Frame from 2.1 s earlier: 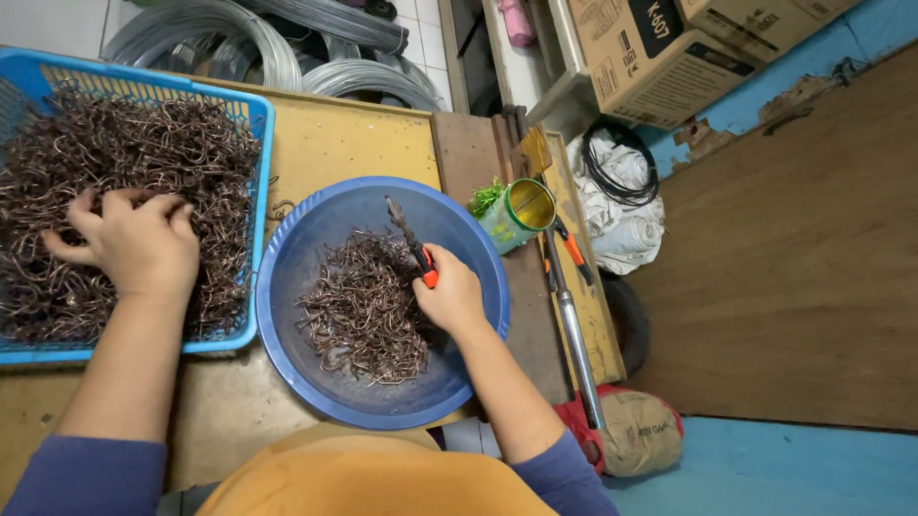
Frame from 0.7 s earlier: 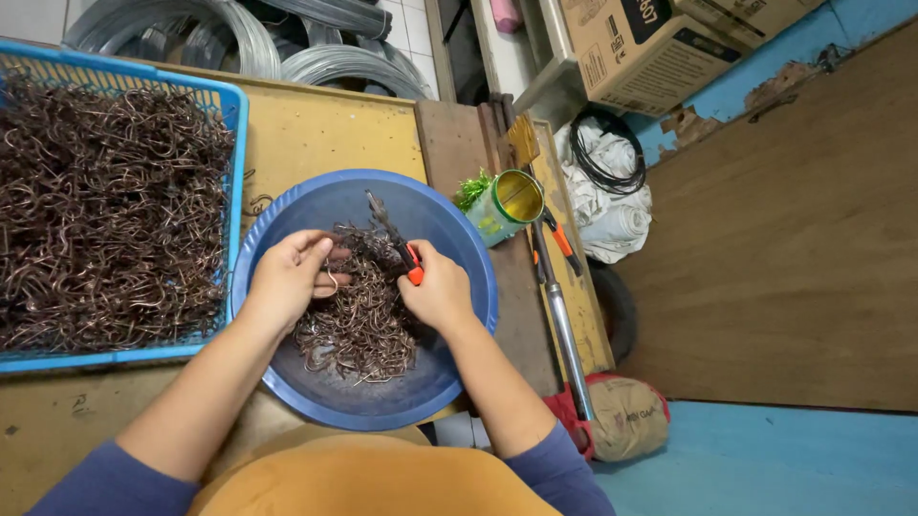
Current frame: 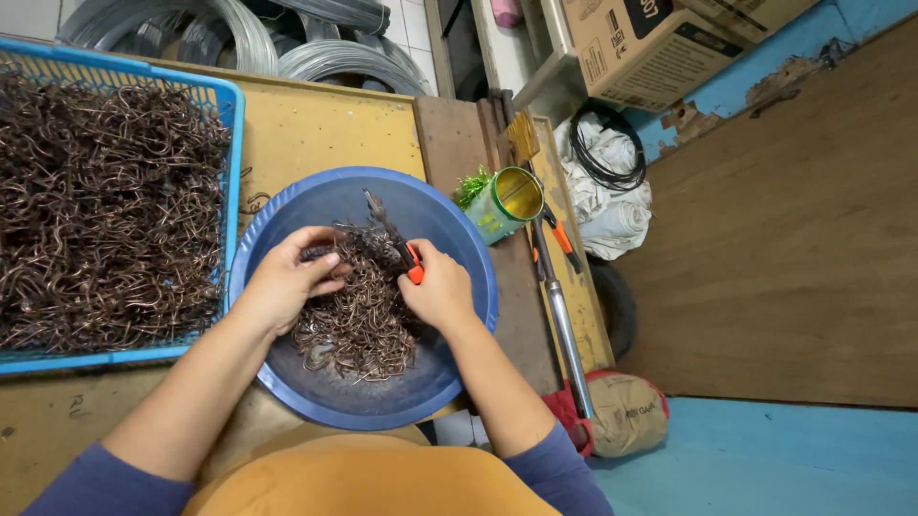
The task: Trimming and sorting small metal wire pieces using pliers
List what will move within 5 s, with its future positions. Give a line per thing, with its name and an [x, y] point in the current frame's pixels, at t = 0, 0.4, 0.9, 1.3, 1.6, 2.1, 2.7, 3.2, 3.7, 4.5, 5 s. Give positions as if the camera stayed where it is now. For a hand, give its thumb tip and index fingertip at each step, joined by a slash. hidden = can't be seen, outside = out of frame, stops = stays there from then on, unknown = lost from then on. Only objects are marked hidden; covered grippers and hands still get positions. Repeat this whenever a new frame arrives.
orange and black cutting pliers: [400, 244] [402, 246] [400, 244] [403, 246] [402, 246] [405, 247] [406, 250] [405, 248] [406, 249] [394, 254] [388, 258]
bent copper-colored wire piece: [330, 258] [326, 244] [344, 261] [346, 261] [344, 257] [342, 256] [335, 253] [355, 299] [352, 271] [330, 242] [333, 244]
left hand: [339, 259]/[337, 233] [336, 248]/[334, 222] [351, 272]/[354, 243] [352, 268]/[353, 257] [351, 270]/[334, 265] [352, 269]/[349, 251] [334, 264]/[344, 250] [353, 302]/[362, 299] [350, 280]/[354, 261] [328, 250]/[336, 251] [323, 247]/[334, 249]

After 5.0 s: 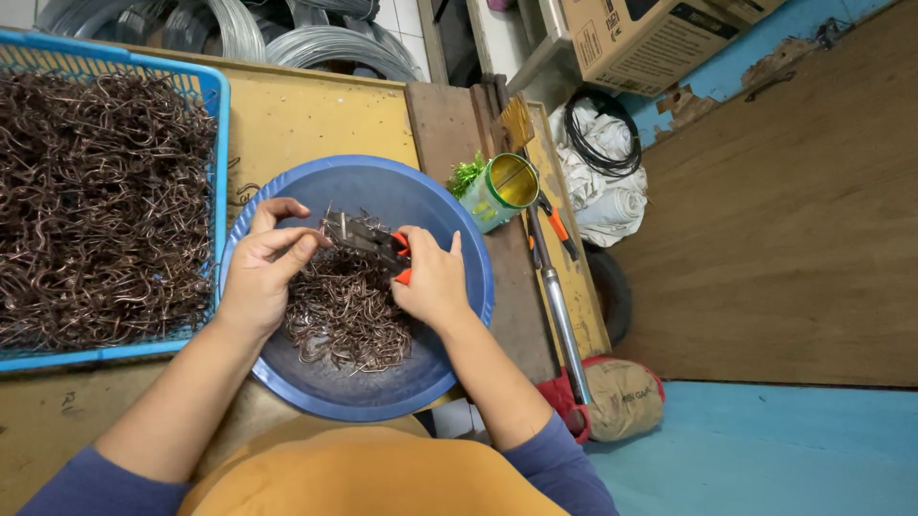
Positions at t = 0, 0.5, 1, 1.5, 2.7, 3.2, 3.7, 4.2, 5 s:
right hand: [402, 278]/[399, 236] [403, 278]/[401, 236] [396, 280]/[394, 247] [394, 286]/[392, 262] [374, 288]/[385, 251] [383, 288]/[391, 264] [381, 285]/[390, 264] [367, 279]/[384, 243] [369, 284]/[381, 250]

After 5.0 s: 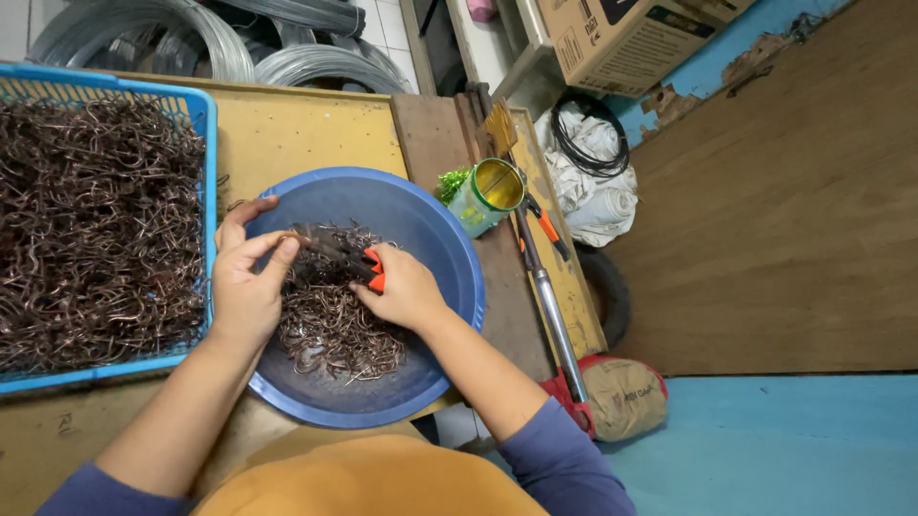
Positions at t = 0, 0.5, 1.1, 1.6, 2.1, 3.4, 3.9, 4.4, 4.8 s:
orange and black cutting pliers: [354, 259] [371, 247] [367, 247] [393, 238] [401, 224] [361, 254] stops
left hand: [296, 239]/[303, 239] [305, 241]/[314, 241] [295, 236]/[302, 233] [285, 230]/[292, 223] [282, 227]/[293, 225] [284, 230]/[294, 235] [284, 230]/[296, 238] stops
right hand: [359, 292]/[369, 258] [386, 277]/[392, 238] [393, 271]/[396, 262] [398, 268]/[402, 257] [401, 271]/[402, 239] [393, 308]/[384, 281] stops

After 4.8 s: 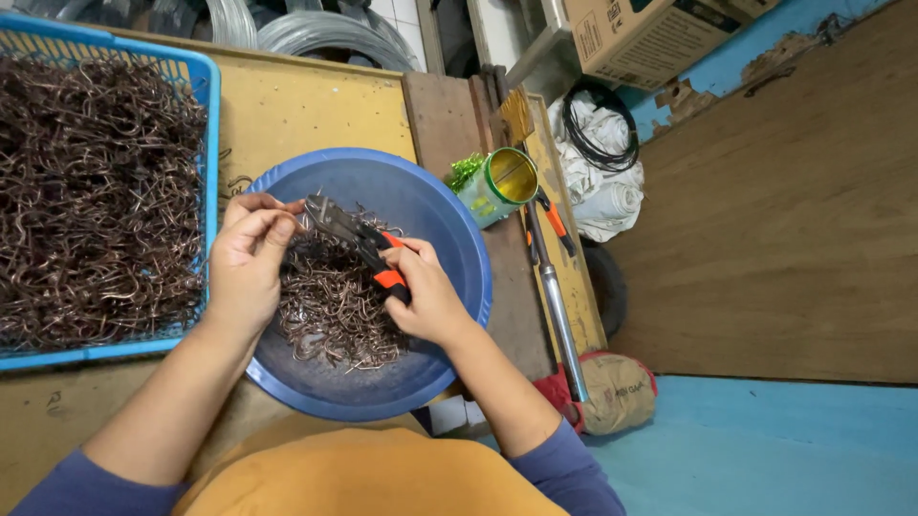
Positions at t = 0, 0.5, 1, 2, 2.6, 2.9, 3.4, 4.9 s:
orange and black cutting pliers: [370, 245] [370, 244] [370, 245] [369, 247] [372, 252] [374, 251] [373, 250] [396, 236]
left hand: [286, 217]/[299, 232] [289, 220]/[299, 236] [291, 222]/[300, 237] [298, 227]/[305, 242] [303, 229]/[308, 238] [307, 229]/[312, 238] [292, 221]/[301, 235] [159, 177]/[112, 126]
right hand: [394, 298]/[387, 270] [390, 296]/[389, 270] [392, 294]/[391, 269] [394, 293]/[391, 271] [387, 290]/[391, 246] [386, 286]/[386, 253] [389, 284]/[391, 258] [408, 270]/[406, 213]

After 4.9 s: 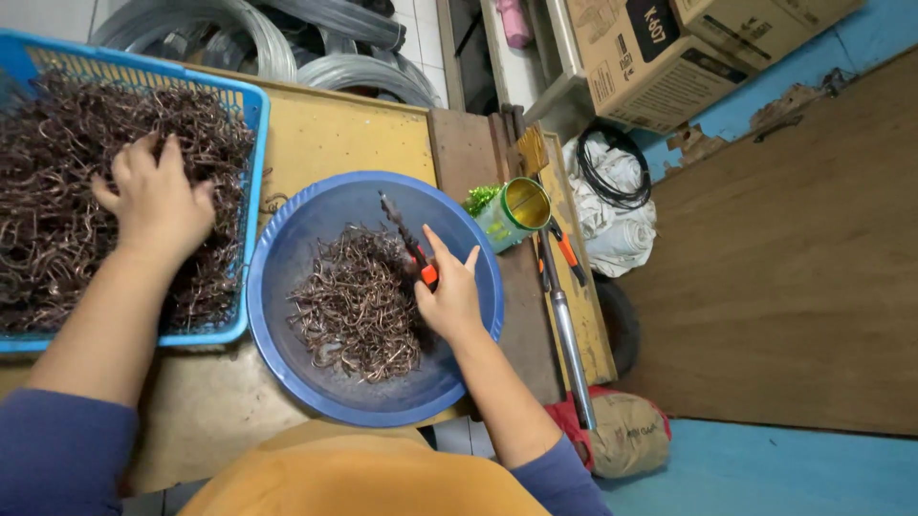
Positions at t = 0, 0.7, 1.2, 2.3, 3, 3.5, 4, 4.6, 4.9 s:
bent copper-colored wire piece: hidden hidden hidden hidden hidden [187, 164] [275, 171] hidden hidden
left hand: [207, 186]/[173, 140] [203, 186]/[183, 174] [180, 161]/[166, 151] [199, 188]/[185, 167] [220, 173]/[186, 171] [193, 162]/[187, 154] [277, 212]/[278, 177] [354, 295]/[360, 267] [326, 292]/[326, 287]

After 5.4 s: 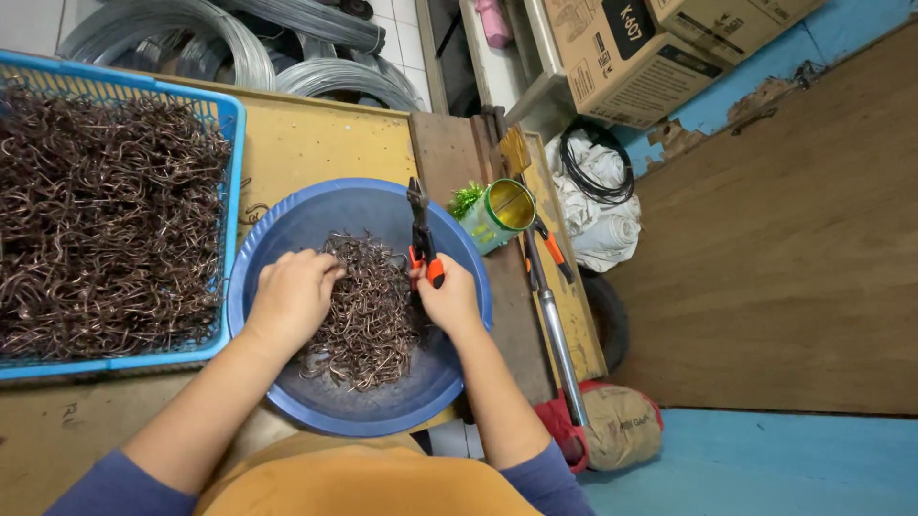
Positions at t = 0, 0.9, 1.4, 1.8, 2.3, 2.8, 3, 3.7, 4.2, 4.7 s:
orange and black cutting pliers: [422, 244] [404, 251] [403, 252] [397, 253] [393, 254] [395, 254] [395, 254] [395, 259] [388, 262] [389, 275]
bent copper-colored wire piece: hidden [338, 235] [334, 226] [336, 229] [338, 230] [342, 232] [343, 231] [343, 234] [337, 236] [355, 214]
left hand: [333, 269]/[339, 270] [324, 256]/[332, 263] [326, 253]/[328, 261] [326, 254]/[329, 262] [323, 255]/[331, 264] [322, 256]/[333, 266] [319, 255]/[334, 268] [318, 256]/[336, 269] [338, 258]/[325, 247] [365, 229]/[356, 219]
right hand: [419, 279]/[418, 275] [405, 285]/[416, 275] [395, 291]/[421, 280] [394, 292]/[416, 282] [391, 293]/[413, 284] [395, 293]/[416, 286] [395, 294]/[415, 285] [391, 300]/[413, 289] [386, 307]/[403, 294] [375, 321]/[391, 306]

